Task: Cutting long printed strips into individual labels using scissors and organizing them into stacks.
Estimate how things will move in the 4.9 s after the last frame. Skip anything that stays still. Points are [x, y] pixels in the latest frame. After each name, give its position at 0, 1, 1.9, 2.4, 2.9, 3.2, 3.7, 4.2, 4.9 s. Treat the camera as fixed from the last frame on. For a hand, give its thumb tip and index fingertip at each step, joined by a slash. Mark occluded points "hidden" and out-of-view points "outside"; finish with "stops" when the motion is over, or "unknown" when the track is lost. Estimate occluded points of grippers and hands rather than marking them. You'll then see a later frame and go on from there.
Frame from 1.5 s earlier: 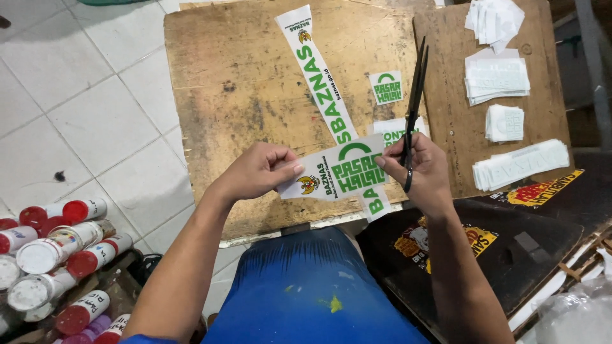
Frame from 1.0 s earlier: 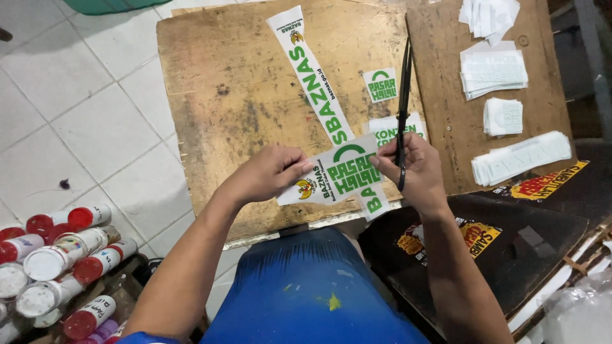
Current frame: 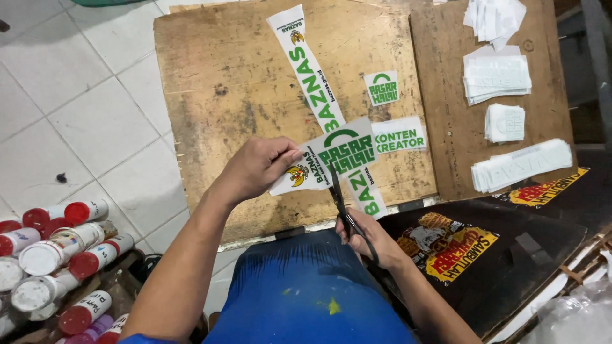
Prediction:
black scissors: [341, 205] [342, 206] [343, 207] [361, 199] [396, 157] [389, 122] [384, 114] [339, 171] [295, 169]
small BAZNAS emblem label: [301, 173] [299, 172] [307, 183] [338, 168] [391, 122] [381, 95] [364, 99] [354, 102] [374, 136]
single Pasar Halal label: [346, 149] [344, 152] [348, 163] [370, 152] [394, 110] [386, 87] stops
left hand: [299, 154]/[300, 161] [297, 153]/[298, 161] [303, 162]/[300, 175] [332, 152]/[328, 164] [380, 112]/[376, 124] [374, 90]/[370, 97] [359, 91]/[353, 98] [337, 92]/[340, 103] [365, 130]/[366, 141]
right hand: [349, 240]/[338, 233] [338, 228]/[343, 233] [343, 235]/[349, 239] [360, 222]/[366, 229] [399, 171]/[405, 179] [392, 129]/[402, 141] [384, 120]/[397, 133] [361, 193]/[361, 180] [381, 145]/[378, 144]

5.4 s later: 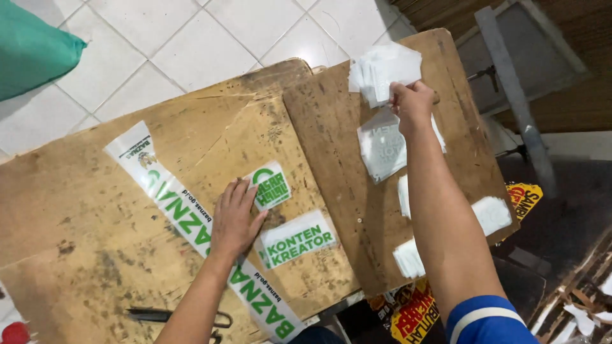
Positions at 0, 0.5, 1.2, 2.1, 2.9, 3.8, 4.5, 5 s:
stack of Pasar Halal labels: [269, 186] [269, 186] [272, 186] [282, 218] [327, 271] [417, 197] stops
stack of Konten Kreator labels: [296, 240] [296, 240] [296, 240] [296, 240] [296, 240] [296, 240] [294, 261] [296, 271]
left hand: [264, 213]/[254, 190] [272, 215]/[257, 181] [275, 206]/[261, 182] [252, 220]/[276, 220] [322, 260]/[324, 266] [286, 266]/[279, 236] [281, 274]/[285, 255] [243, 247]/[282, 260]
right hand: [391, 90]/[395, 92] [345, 182]/[349, 172] [298, 233]/[299, 222] [285, 214]/[284, 210] [337, 263]/[334, 259] [368, 239]/[375, 230] [319, 259]/[314, 245] [321, 266]/[321, 260]

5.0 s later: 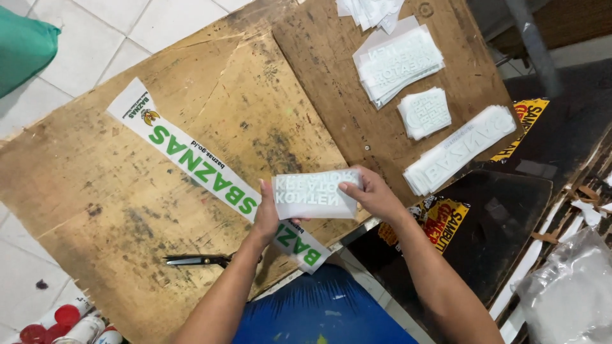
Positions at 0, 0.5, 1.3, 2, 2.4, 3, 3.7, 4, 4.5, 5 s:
long BAZNAS printed strip: [215, 180] [215, 180] [215, 180] [215, 180] [215, 180] [215, 180] [215, 180] [217, 182] [211, 208] [232, 255]
stack of Konten Kreator labels: [317, 194] [321, 191] [364, 137] [400, 62] [401, 62] [395, 67] stops
left hand: [262, 178]/[301, 190] [275, 173]/[302, 186] [314, 162]/[304, 145] [299, 177]/[293, 166] [286, 183]/[282, 173] [204, 231]/[200, 221] [227, 285]/[227, 268] [247, 275]/[248, 259] [236, 229]/[246, 228] [194, 335]/[211, 298]
right hand: [339, 185]/[338, 181] [342, 201]/[348, 160] [378, 138]/[378, 134] [388, 90]/[392, 63] [398, 100]/[366, 54] [280, 248]/[279, 209] [292, 259]/[309, 236] [292, 255]/[306, 242] [258, 288]/[259, 280] [266, 175]/[265, 175]

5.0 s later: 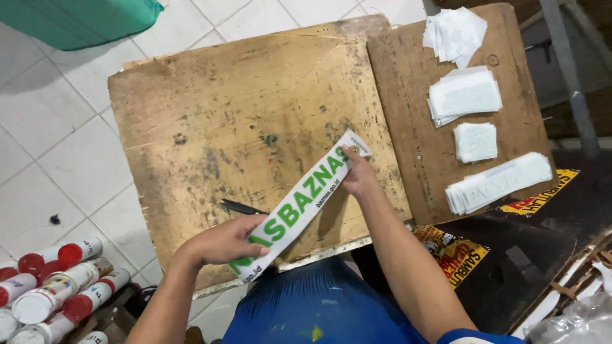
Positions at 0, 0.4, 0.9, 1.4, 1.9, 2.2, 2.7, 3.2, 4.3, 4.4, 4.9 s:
long BAZNAS printed strip: [295, 208] [256, 224] [252, 232] [250, 169] [249, 168] [247, 167] [248, 168] [249, 169] [254, 164] [251, 162] [250, 158]
left hand: [266, 251]/[281, 230] [220, 265]/[221, 250] [171, 289]/[172, 281] [149, 193]/[143, 197] [139, 195]/[140, 199] [139, 194]/[142, 199] [140, 194]/[142, 199] [140, 194]/[140, 200] [232, 155]/[225, 143] [284, 141]/[281, 125] [316, 125]/[313, 131]
right hand: [342, 148]/[337, 150] [348, 174]/[354, 171] [354, 174]/[358, 171] [364, 151]/[369, 149] [362, 143]/[366, 146] [361, 144]/[363, 150] [363, 145]/[365, 151] [363, 145]/[365, 151] [364, 138]/[367, 139] [365, 136]/[367, 138] [315, 198]/[324, 181]

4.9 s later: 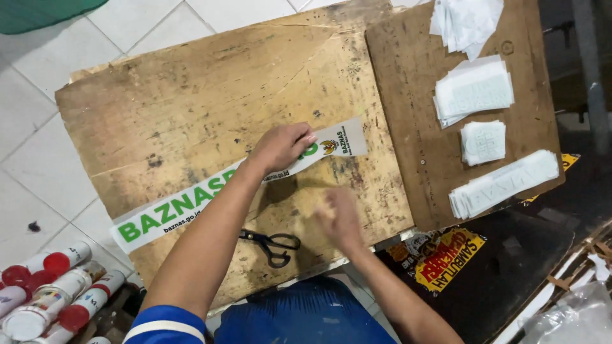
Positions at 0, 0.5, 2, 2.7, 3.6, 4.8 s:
black scissors: [262, 240] [259, 237] [321, 190] [320, 189] [329, 193] [390, 167]
long BAZNAS printed strip: [239, 179] [234, 184] [236, 192] [233, 191] [225, 209] [261, 210]
left hand: [312, 141]/[308, 146] [301, 143]/[298, 147] [305, 154]/[301, 155] [303, 152]/[298, 156] [314, 162]/[309, 169] [252, 207]/[248, 210]
right hand: [313, 216]/[321, 196] [280, 249]/[280, 249] [323, 219]/[316, 216] [317, 215]/[320, 222] [325, 219]/[331, 222] [364, 193]/[377, 190]

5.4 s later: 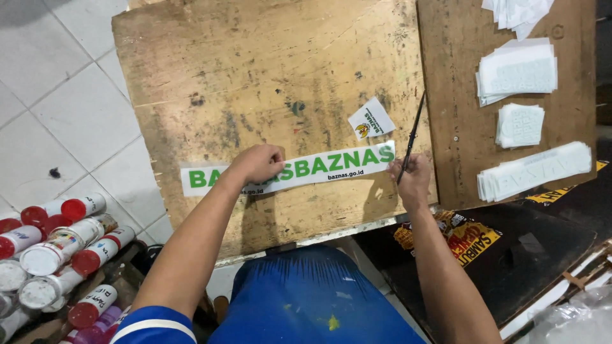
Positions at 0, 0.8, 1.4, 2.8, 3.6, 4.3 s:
black scissors: [412, 139] [336, 235] [307, 224] [300, 215] stops
long BAZNAS printed strip: [289, 169] [288, 173] [290, 177] [291, 185] stops
left hand: [286, 167]/[281, 168] [286, 166]/[278, 174] [285, 173]/[282, 175] [284, 183]/[283, 185] stops
right hand: [387, 161]/[398, 161] [339, 256]/[340, 261] [310, 238]/[309, 252] [302, 231]/[302, 248] [299, 235]/[306, 249] [300, 238]/[311, 249]

